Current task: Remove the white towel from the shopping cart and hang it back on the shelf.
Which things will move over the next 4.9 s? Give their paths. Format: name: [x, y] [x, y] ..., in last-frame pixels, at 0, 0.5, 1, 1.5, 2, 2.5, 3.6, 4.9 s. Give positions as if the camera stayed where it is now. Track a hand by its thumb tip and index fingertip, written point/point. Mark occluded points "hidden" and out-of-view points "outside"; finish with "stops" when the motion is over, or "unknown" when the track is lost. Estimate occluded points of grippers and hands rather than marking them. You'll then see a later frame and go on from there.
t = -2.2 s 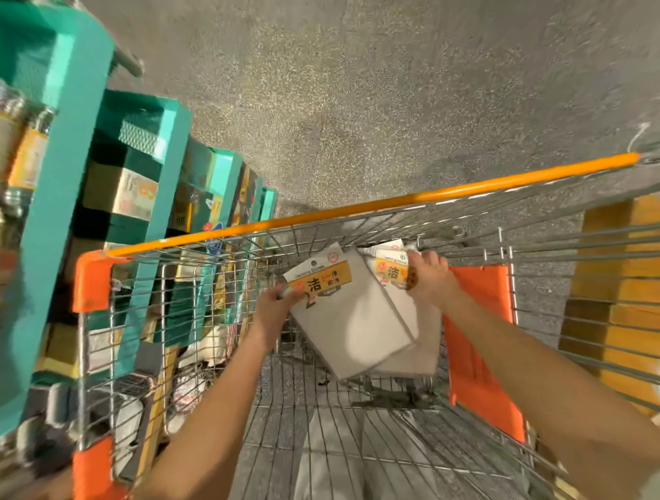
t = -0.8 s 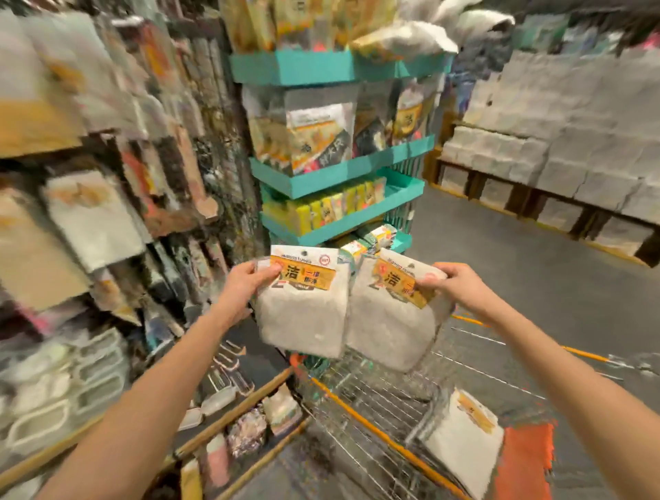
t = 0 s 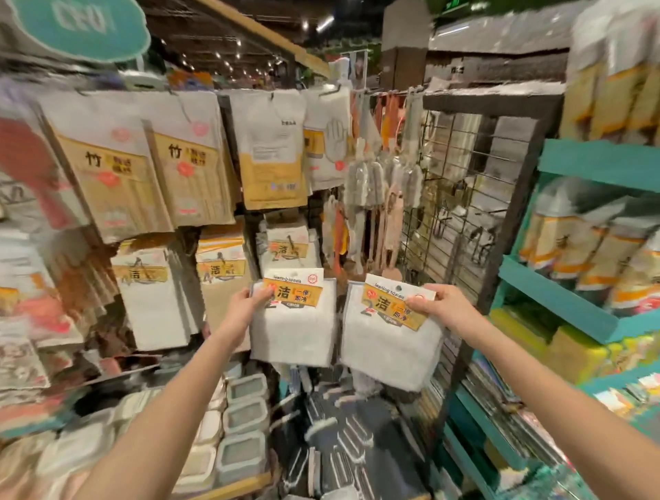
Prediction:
white towel pack with yellow label: [294, 319] [294, 284] [297, 285] [287, 275] [287, 242] hidden hidden hidden
white towel pack with yellow label: [392, 334] [365, 294] [352, 288] [324, 284] [287, 271] [284, 259] [303, 279] [303, 279]
left hand: [276, 286]/[274, 291] [280, 260]/[280, 260] [278, 256]/[274, 259] [268, 248]/[263, 241] [252, 259]/[257, 253] [251, 266]/[257, 262] [566, 379]/[579, 381] outside
right hand: [404, 303]/[405, 301] [387, 278]/[387, 279] [373, 275]/[372, 274] [334, 269]/[334, 272] [302, 257]/[300, 256] [292, 233]/[302, 241] [621, 438]/[617, 422] outside

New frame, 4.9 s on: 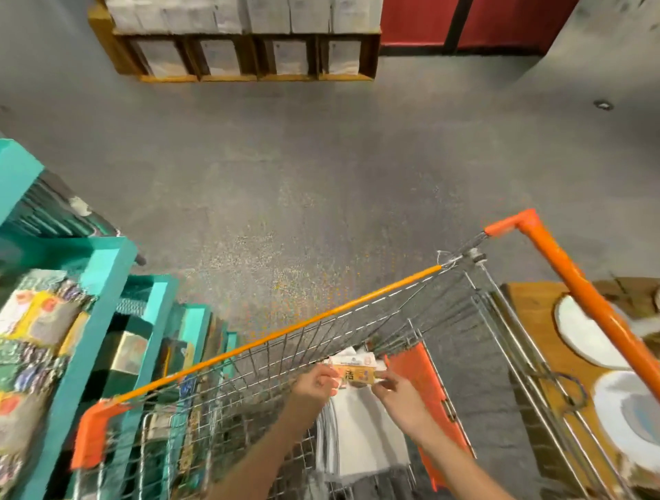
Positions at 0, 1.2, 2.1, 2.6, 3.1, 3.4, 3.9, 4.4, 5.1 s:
white towel pack with yellow label: [366, 421] [352, 419] [322, 420] [294, 402] outside outside hidden hidden hidden
white towel pack with yellow label: hidden [381, 386] [377, 419] [377, 393] [412, 473] outside hidden hidden hidden
left hand: [320, 385]/[331, 386] [316, 396]/[319, 387] [285, 403]/[285, 394] [270, 400]/[267, 387] [216, 486]/[213, 456] outside unknown
right hand: [373, 387]/[368, 377] [384, 381]/[376, 376] [375, 379]/[369, 368] [395, 379]/[403, 387] [411, 414]/[442, 437] outside unknown

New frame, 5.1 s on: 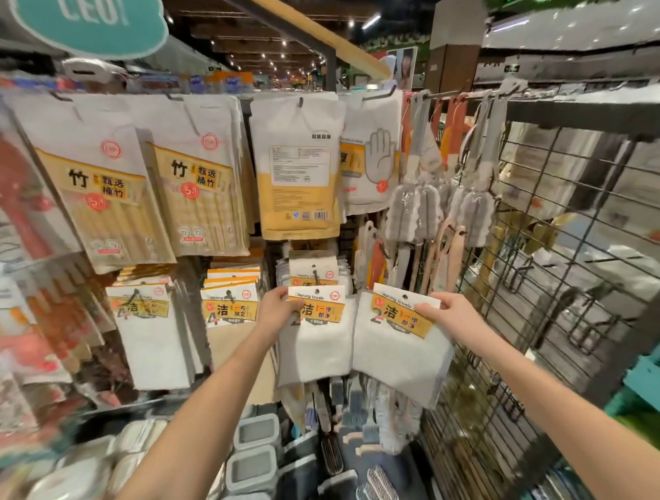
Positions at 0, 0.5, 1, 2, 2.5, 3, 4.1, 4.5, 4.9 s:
white towel pack with yellow label: [316, 336] [311, 338] [300, 321] hidden hidden hidden hidden hidden hidden
white towel pack with yellow label: [401, 344] [382, 349] [351, 335] [319, 316] [303, 329] [303, 329] hidden hidden hidden
left hand: [303, 302]/[300, 295] [301, 301]/[297, 294] [293, 276]/[290, 268] [266, 279]/[275, 274] [326, 302]/[335, 299] [576, 491]/[595, 492] unknown
right hand: [414, 306]/[414, 308] [394, 309]/[392, 310] [357, 302]/[360, 306] [326, 274]/[336, 281] [366, 312]/[370, 300] outside unknown

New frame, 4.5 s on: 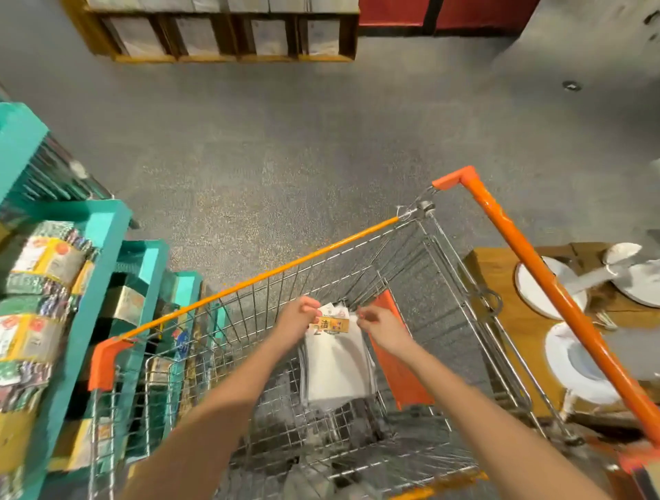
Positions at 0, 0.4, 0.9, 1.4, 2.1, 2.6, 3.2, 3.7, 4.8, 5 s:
white towel pack with yellow label: [336, 358] [336, 358] [336, 358] [336, 358] [290, 361] [274, 367] [242, 369] [192, 412] hidden hidden
white towel pack with yellow label: hidden hidden hidden hidden [339, 352] [335, 360] [314, 397] [300, 379] hidden hidden
left hand: [311, 317]/[319, 312] [318, 332]/[324, 330] [315, 334]/[316, 311] [314, 337]/[309, 323] [264, 351]/[265, 343] [250, 357]/[250, 351] [224, 372]/[221, 365] [161, 412]/[152, 399] unknown
right hand: [357, 326]/[356, 319] [364, 328]/[360, 325] [375, 331]/[367, 325] [368, 334]/[362, 331] [325, 332]/[323, 313] [325, 343]/[325, 318] [331, 392]/[336, 373] [318, 360]/[322, 357] unknown

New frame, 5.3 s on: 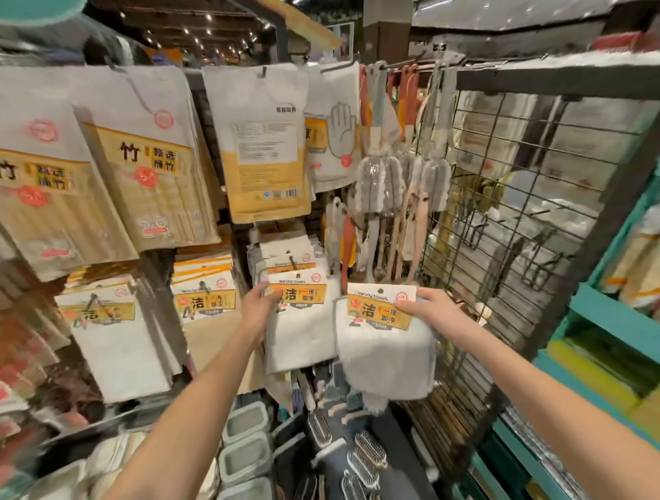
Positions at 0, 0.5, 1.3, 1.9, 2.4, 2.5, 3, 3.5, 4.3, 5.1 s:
white towel pack with yellow label: [300, 321] [287, 303] hidden hidden hidden hidden hidden hidden hidden hidden
white towel pack with yellow label: [385, 342] [341, 324] [295, 298] [318, 317] stops
left hand: [283, 290]/[276, 285] [274, 269]/[266, 274] [262, 275]/[273, 270] [451, 370]/[457, 364] outside outside outside outside outside outside
right hand: [394, 302]/[391, 298] [352, 296]/[348, 292] [303, 261]/[320, 269] [503, 398]/[501, 389] outside outside outside outside outside outside

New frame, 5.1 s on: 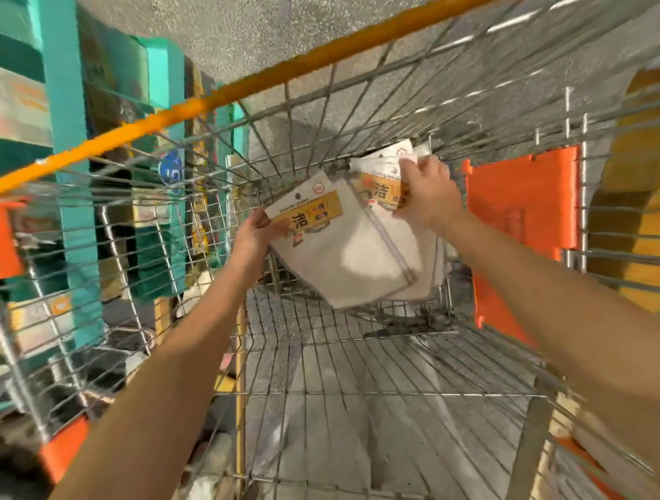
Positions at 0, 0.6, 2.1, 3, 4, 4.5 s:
white towel pack with yellow label: [338, 244] [314, 265] outside hidden hidden hidden
white towel pack with yellow label: [407, 235] [422, 277] hidden hidden outside hidden
left hand: [289, 224]/[285, 215] [264, 260]/[262, 261] outside unknown
right hand: [394, 214]/[405, 165] [458, 248]/[461, 249] unknown

